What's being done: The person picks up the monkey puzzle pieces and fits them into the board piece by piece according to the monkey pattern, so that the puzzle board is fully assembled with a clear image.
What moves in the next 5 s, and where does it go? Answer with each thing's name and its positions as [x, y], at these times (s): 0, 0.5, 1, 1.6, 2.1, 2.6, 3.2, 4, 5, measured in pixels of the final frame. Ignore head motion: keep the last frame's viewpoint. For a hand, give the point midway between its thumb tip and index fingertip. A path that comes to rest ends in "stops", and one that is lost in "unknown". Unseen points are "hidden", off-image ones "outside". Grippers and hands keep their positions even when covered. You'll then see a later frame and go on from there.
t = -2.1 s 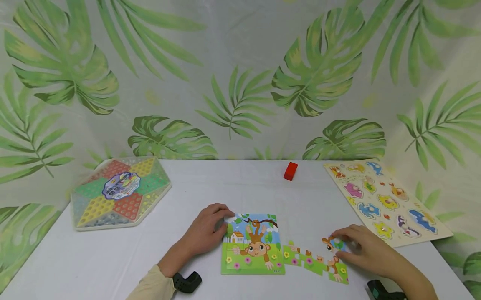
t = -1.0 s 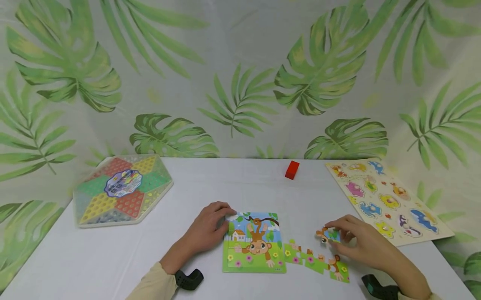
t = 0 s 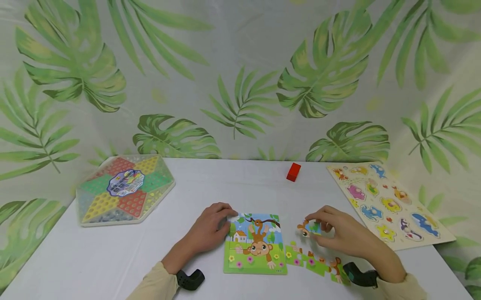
blue puzzle piece with monkey eye and ear: [310, 228] [300, 228] [287, 233] [279, 238] stops
right hand: [311, 229] [300, 229] [288, 232] [283, 240] [280, 241] stops

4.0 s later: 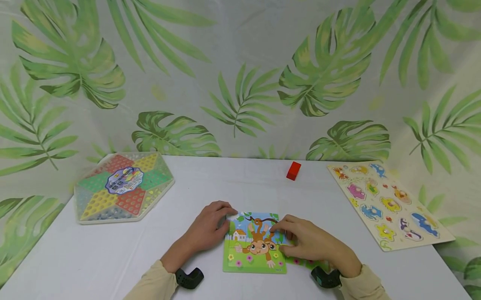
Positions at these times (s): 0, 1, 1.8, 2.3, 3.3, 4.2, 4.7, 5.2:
right hand: [278, 240] [278, 237] [275, 241] [273, 240] [270, 240] [272, 242] [286, 241] [293, 252]

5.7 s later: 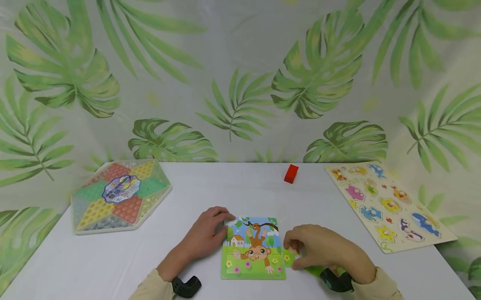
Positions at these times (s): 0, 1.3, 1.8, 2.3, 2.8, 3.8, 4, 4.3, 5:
green puzzle piece with yellow flower: [292, 257] [280, 238] [261, 237] [241, 255] [236, 261] [231, 262] stops
right hand: [292, 258] [281, 236] [262, 237] [242, 253] [237, 261] [233, 264] stops

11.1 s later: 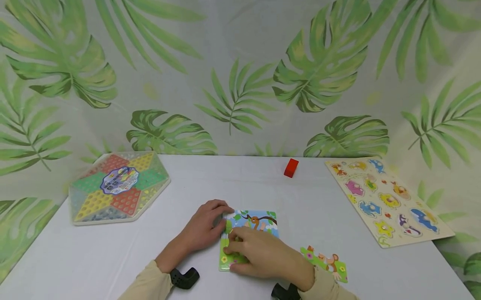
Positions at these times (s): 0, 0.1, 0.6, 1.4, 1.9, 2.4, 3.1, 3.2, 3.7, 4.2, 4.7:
green puzzle piece with pink flower: [314, 258] [314, 258] [314, 258] [314, 258] [314, 258] [312, 259] [305, 255] [303, 253] [290, 239] [277, 242] [262, 254]
right hand: [232, 260] [235, 260] [234, 258] [259, 249] [293, 247] [304, 253] [300, 253] [298, 251] [287, 239] [275, 241] [260, 252]

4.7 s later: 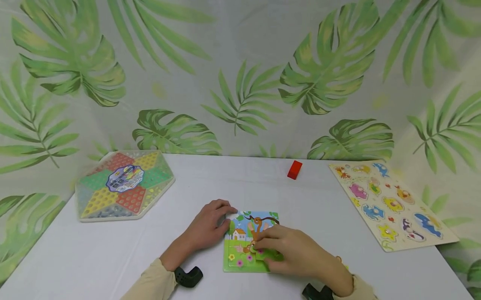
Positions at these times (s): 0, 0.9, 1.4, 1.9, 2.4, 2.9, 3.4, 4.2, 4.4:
green puzzle piece with pink flower: [265, 254] [252, 259] stops
right hand: [263, 253] [252, 261] [254, 262] [262, 261] [294, 242] [312, 241] [324, 252] [325, 254] [320, 253]

